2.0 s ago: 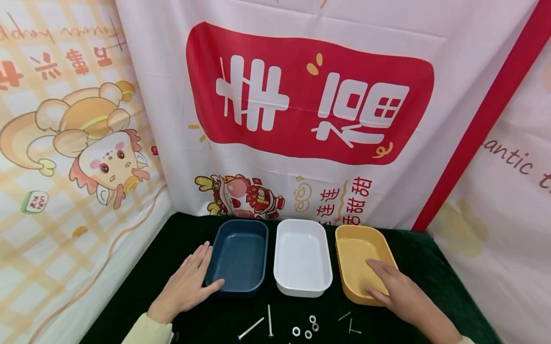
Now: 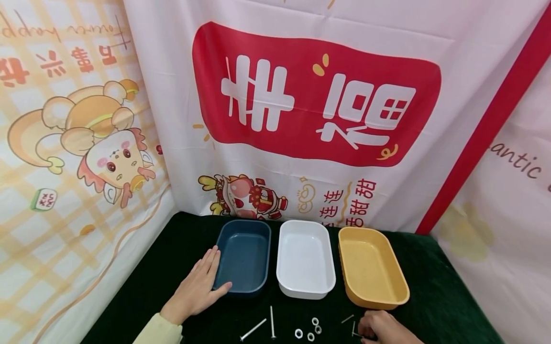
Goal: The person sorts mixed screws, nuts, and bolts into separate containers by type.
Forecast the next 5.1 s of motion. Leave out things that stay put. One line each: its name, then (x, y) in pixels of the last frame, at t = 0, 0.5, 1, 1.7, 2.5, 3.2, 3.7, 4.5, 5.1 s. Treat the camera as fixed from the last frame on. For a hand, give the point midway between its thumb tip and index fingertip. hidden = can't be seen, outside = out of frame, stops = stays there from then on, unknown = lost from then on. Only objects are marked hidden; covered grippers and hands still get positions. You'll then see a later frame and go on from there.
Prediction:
small dark screw: (357, 335) (357, 339) (357, 337) (339, 311) (284, 270) (259, 249) (249, 254) (230, 273) (230, 273)
right hand: (355, 339) (356, 340) (355, 338) (335, 310) (286, 269) (261, 249) (250, 253) (263, 241) (294, 248)

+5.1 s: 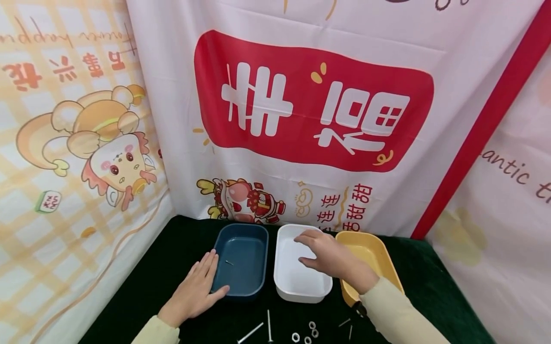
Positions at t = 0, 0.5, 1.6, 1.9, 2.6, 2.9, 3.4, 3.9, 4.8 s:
small dark screw: (350, 332) (350, 332) (350, 332) (350, 332) (352, 336) (351, 337) (351, 331) (339, 307) (299, 253)
right hand: (292, 251) (320, 273) (345, 331) (346, 335) (347, 337) (349, 340) (349, 332) (339, 308) (301, 256)

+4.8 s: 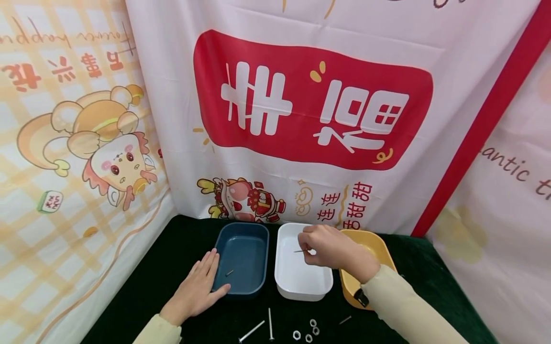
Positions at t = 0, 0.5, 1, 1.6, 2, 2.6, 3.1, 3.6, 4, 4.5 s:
small dark screw: (299, 251) (271, 247) (254, 255) (232, 264) stops
right hand: (301, 254) (275, 249) (259, 258) (255, 250) (271, 246) (302, 260) (329, 285) (336, 310) (341, 321) (344, 325)

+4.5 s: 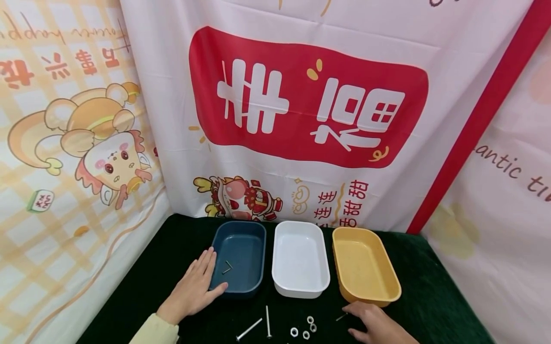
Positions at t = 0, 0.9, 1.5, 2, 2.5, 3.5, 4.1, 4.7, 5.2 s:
small dark screw: (342, 316) (342, 325) (336, 318) (326, 296) (305, 268) (265, 246) (249, 267) stops
right hand: (341, 322) (341, 330) (335, 322) (324, 299) (307, 271) (266, 248) (247, 248) (265, 240) (288, 241)

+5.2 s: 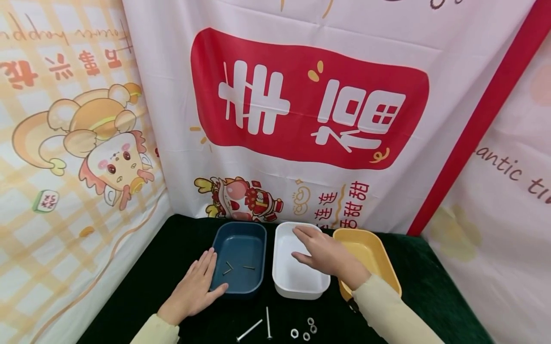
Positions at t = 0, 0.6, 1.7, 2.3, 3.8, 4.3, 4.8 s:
right hand: (288, 242) (311, 255) unknown

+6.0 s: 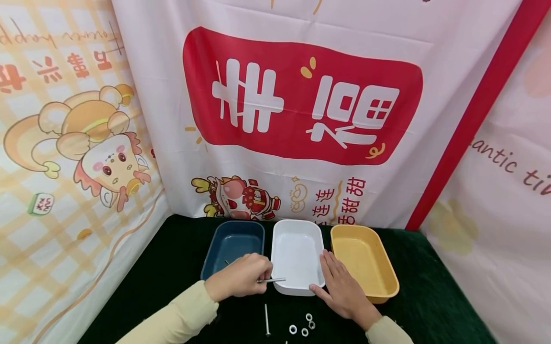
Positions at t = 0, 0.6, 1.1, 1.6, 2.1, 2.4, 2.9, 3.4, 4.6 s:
long silver bolt: (272, 280) (290, 255) (302, 253) (306, 273) stops
left hand: (263, 284) (280, 258) (292, 243) (285, 245) (270, 273) (266, 296) (265, 320) (265, 317) (250, 329)

